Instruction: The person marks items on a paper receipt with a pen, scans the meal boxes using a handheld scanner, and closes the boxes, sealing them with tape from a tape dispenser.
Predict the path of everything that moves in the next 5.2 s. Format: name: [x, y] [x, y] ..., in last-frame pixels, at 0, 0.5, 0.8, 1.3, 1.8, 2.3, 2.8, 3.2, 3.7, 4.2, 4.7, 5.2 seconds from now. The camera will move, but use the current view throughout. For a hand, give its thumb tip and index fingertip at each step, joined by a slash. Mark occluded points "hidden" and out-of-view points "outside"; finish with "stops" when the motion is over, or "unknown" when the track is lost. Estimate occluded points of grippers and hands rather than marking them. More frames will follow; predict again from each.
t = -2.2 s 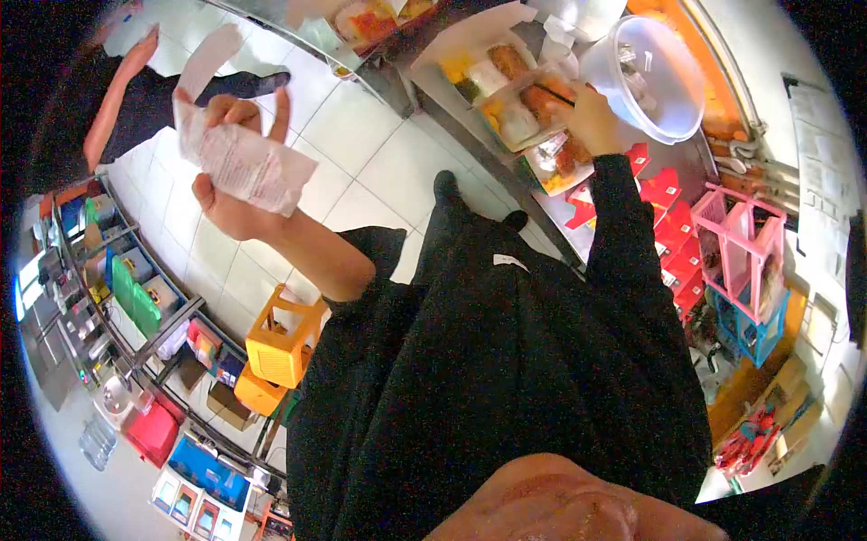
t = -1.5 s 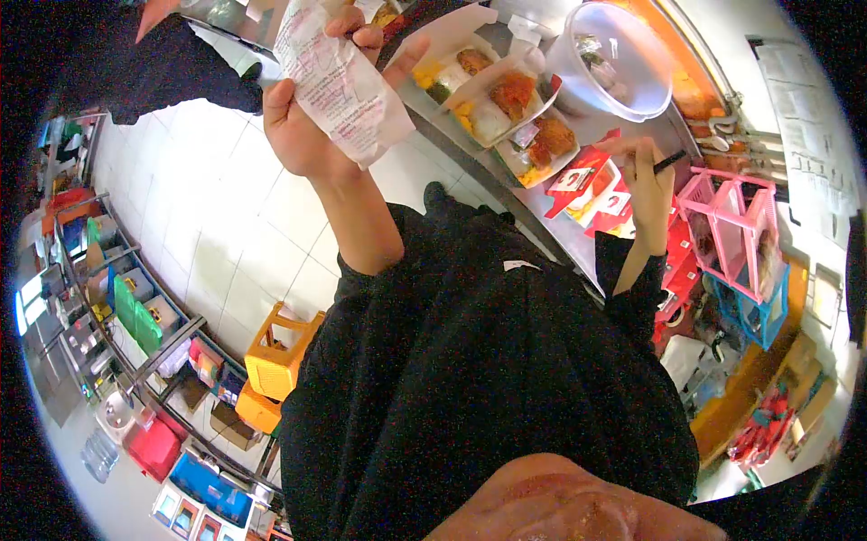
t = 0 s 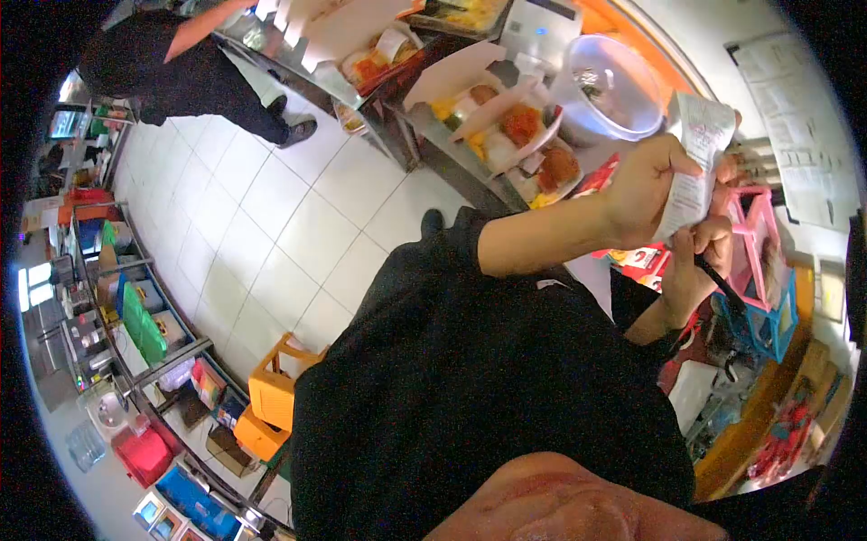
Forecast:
long white paper receipt: [696, 162] [271, 75] [261, 70] [275, 56] [261, 41] [275, 45] [297, 35] [285, 20] [290, 5] outside [303, 25] [330, 24]
black pen: [717, 279] [443, 97] [487, 119] [473, 120] [459, 121] [442, 137] [438, 126] [439, 128] [447, 107] [469, 140] [491, 177] [473, 134]
left hand: [686, 149]/[729, 136] [239, 78]/[265, 29] [236, 71]/[263, 29] [254, 57]/[286, 26] [243, 45]/[275, 1] [250, 50]/[290, 5] [271, 38]/outside [257, 23]/outside [264, 8]/outside outside [276, 13]/outside [309, 2]/outside
right hand: [681, 218]/[696, 245] [426, 103]/[436, 92] [470, 126]/[477, 116] [456, 132]/[462, 110] [454, 131]/[458, 117] [458, 144]/[452, 124] [450, 141]/[448, 112] [445, 137]/[449, 109] [433, 105]/[445, 91] [469, 233]/[469, 228] [477, 173]/[493, 166] [457, 134]/[474, 128]

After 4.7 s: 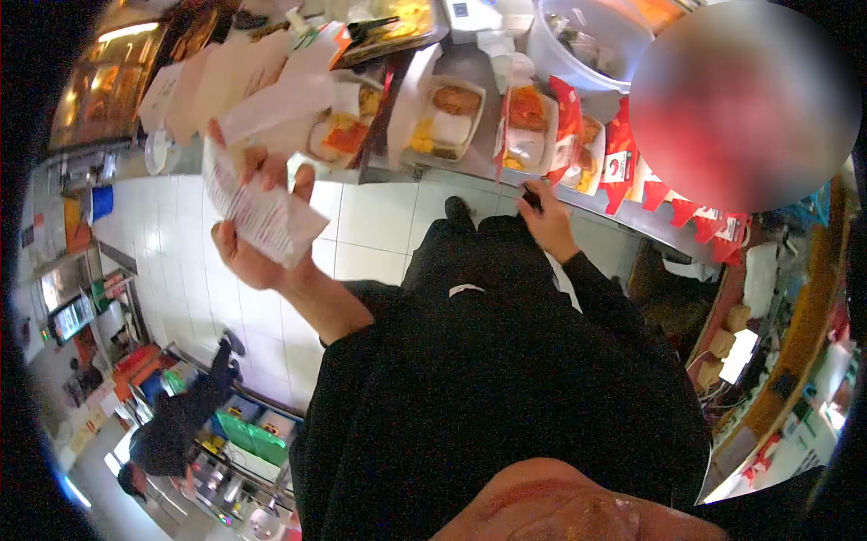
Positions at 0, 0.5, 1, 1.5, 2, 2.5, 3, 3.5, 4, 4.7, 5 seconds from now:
long white paper receipt: [260, 210] [296, 200] [313, 173] [405, 101] [468, 116] [416, 127] [284, 215] [350, 161] [689, 170] [792, 234] [807, 240]
black pen: [531, 199] [493, 166] [560, 162] [621, 162] [589, 147] [536, 128] [464, 131] [461, 163] [720, 212] [793, 266] [806, 263]
left hand: [220, 232]/[221, 134] [253, 214]/[252, 102] [258, 170]/[279, 90] [351, 117]/[418, 9] [442, 107]/[494, 85] [387, 117]/[424, 94] [250, 226]/[252, 165] [317, 164]/[346, 98] [693, 153]/[710, 150] [802, 213]/[811, 218] [813, 247]/[819, 240]
right hand: [516, 202]/[526, 185] [480, 178]/[490, 157] [602, 179]/[593, 173] [609, 158]/[596, 155] [590, 135]/[594, 113] [499, 143]/[516, 131] [454, 142]/[456, 123] [420, 187]/[442, 155] [690, 207]/[715, 190] [773, 265]/[790, 255] [788, 261]/[801, 254]

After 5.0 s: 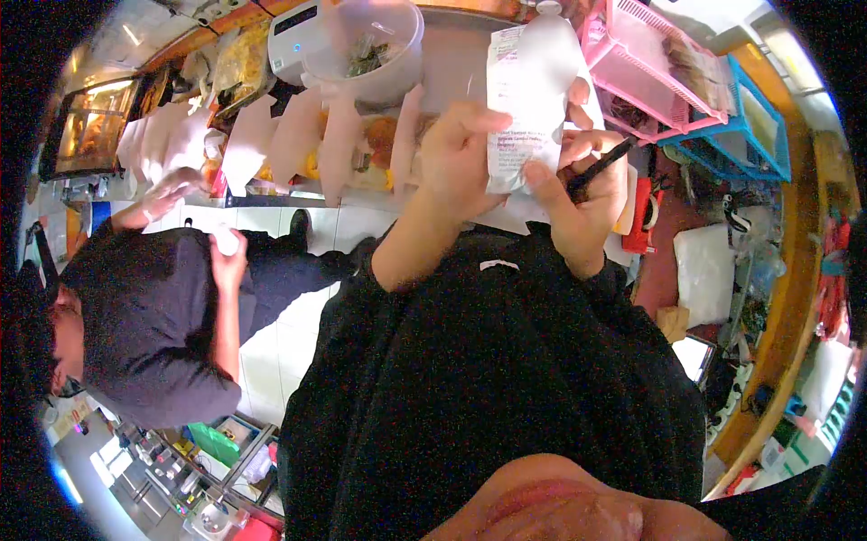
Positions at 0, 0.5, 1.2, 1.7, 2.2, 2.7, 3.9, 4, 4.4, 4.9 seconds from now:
long white paper receipt: [526, 105] [516, 97] [516, 111] [513, 144] [531, 144] [559, 141] [594, 118] [603, 113] [619, 103] [578, 94]
black pen: [600, 165] [675, 207] [679, 194] [667, 190] [668, 231] [644, 254] [723, 210] [693, 192] hidden hidden
left hand: [482, 98]/[565, 89] [482, 103]/[561, 66] [472, 123]/[563, 91] [497, 152]/[521, 142] [497, 166]/[586, 135] [531, 158]/[599, 114] [559, 106]/[633, 90] [572, 99]/[638, 91] [587, 88]/[648, 79] [548, 84]/[609, 68]
right hand: [523, 171]/[569, 149] [735, 204]/[649, 165] [663, 181]/[656, 156] [669, 184]/[661, 166] [641, 218]/[643, 182] [578, 212]/[595, 207] [722, 181]/[717, 172] [684, 190]/[681, 186] [657, 185]/[663, 191] [654, 188]/[667, 199]

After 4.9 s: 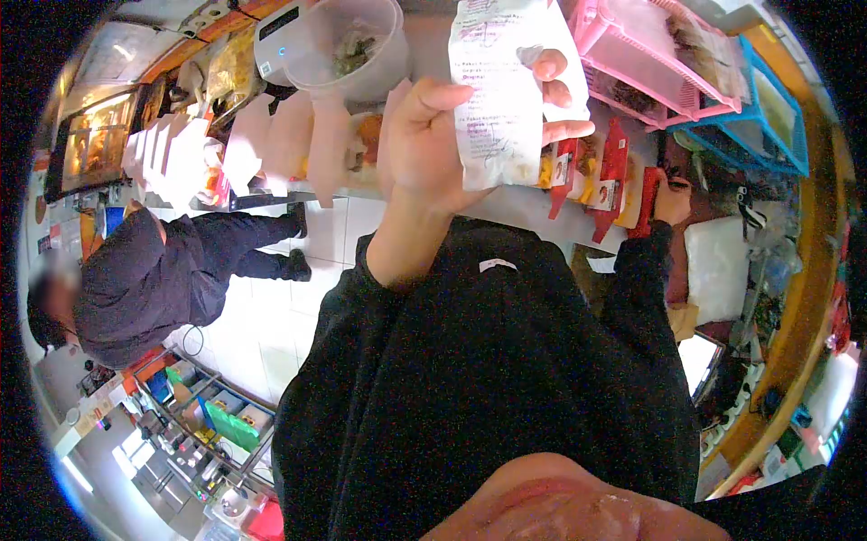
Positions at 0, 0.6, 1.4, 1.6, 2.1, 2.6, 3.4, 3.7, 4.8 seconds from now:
long white paper receipt: [497, 89] [340, 70] [288, 102] [344, 92] [324, 80] [307, 91] [323, 90] [325, 85] [293, 81]
left hand: [451, 85]/[544, 47] [310, 73]/[363, 39] [268, 108]/[291, 89] [268, 132]/[273, 113] [255, 160]/[227, 152] [256, 143]/[226, 142] [256, 187]/[229, 177] [253, 185]/[226, 182] [357, 229]/[377, 226]
right hand: [661, 177]/[676, 189] [380, 110]/[407, 71] [304, 135]/[296, 94] [352, 113]/[355, 70] [334, 94]/[332, 53] [318, 146]/[312, 77] [342, 139]/[330, 66] [345, 135]/[327, 65] [303, 121]/[298, 63]

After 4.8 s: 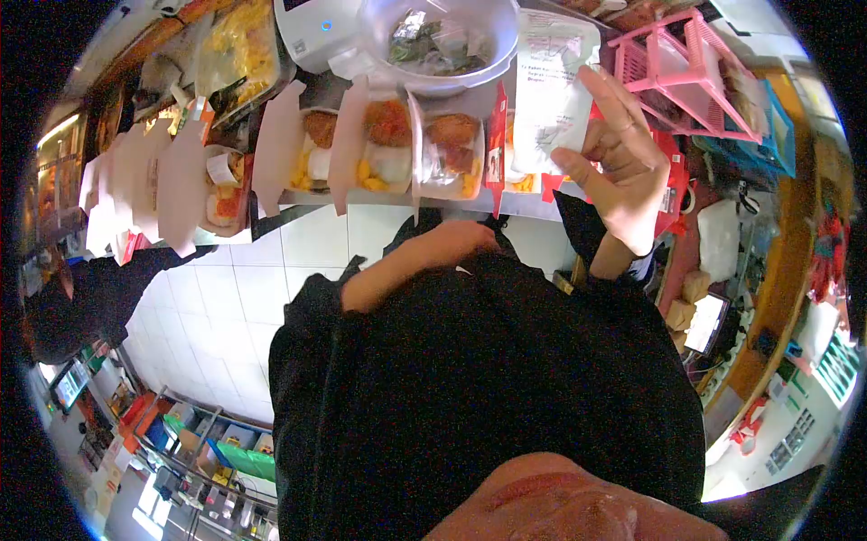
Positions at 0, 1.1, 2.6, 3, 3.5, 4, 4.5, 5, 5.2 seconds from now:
long white paper receipt: [553, 92] [781, 245] [775, 251] [771, 243] [769, 241] [766, 239] [764, 240] [730, 195] [698, 181]
right hand: [561, 156]/[586, 78] [665, 309]/[723, 256] [671, 314]/[734, 269] [666, 309]/[725, 272] [661, 308]/[716, 269] [658, 308]/[712, 266] [656, 316]/[713, 272] [627, 301]/[679, 243] [607, 300]/[659, 242]

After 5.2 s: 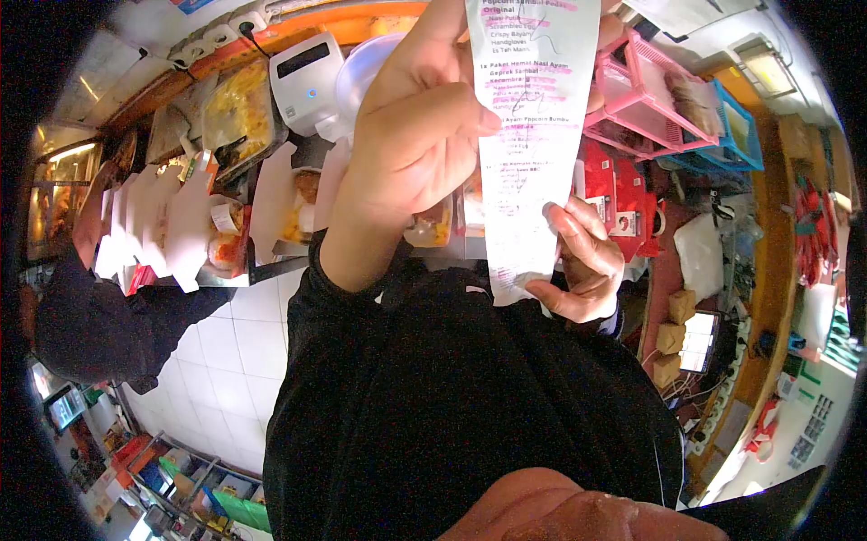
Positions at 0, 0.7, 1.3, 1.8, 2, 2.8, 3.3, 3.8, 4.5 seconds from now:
long white paper receipt: [530, 138] [519, 78] [503, 109] [500, 115] [500, 120] [505, 112] [482, 126] hidden hidden
left hand: [522, 104]/outside [479, 255]/[490, 250] [531, 310]/[528, 306] [550, 314]/[543, 312] [525, 307]/[517, 308] [502, 277]/[512, 260] [471, 280]/[486, 256] [403, 314]/[403, 296] [449, 284]/[437, 270]
right hand: [531, 289]/[549, 215] [524, 112]/[531, 88] [508, 111]/[505, 105] [505, 110]/[499, 101] [508, 112]/[502, 103] [512, 120]/[512, 105] [485, 111]/[499, 92] [524, 132]/[540, 122] [458, 277]/[447, 262]

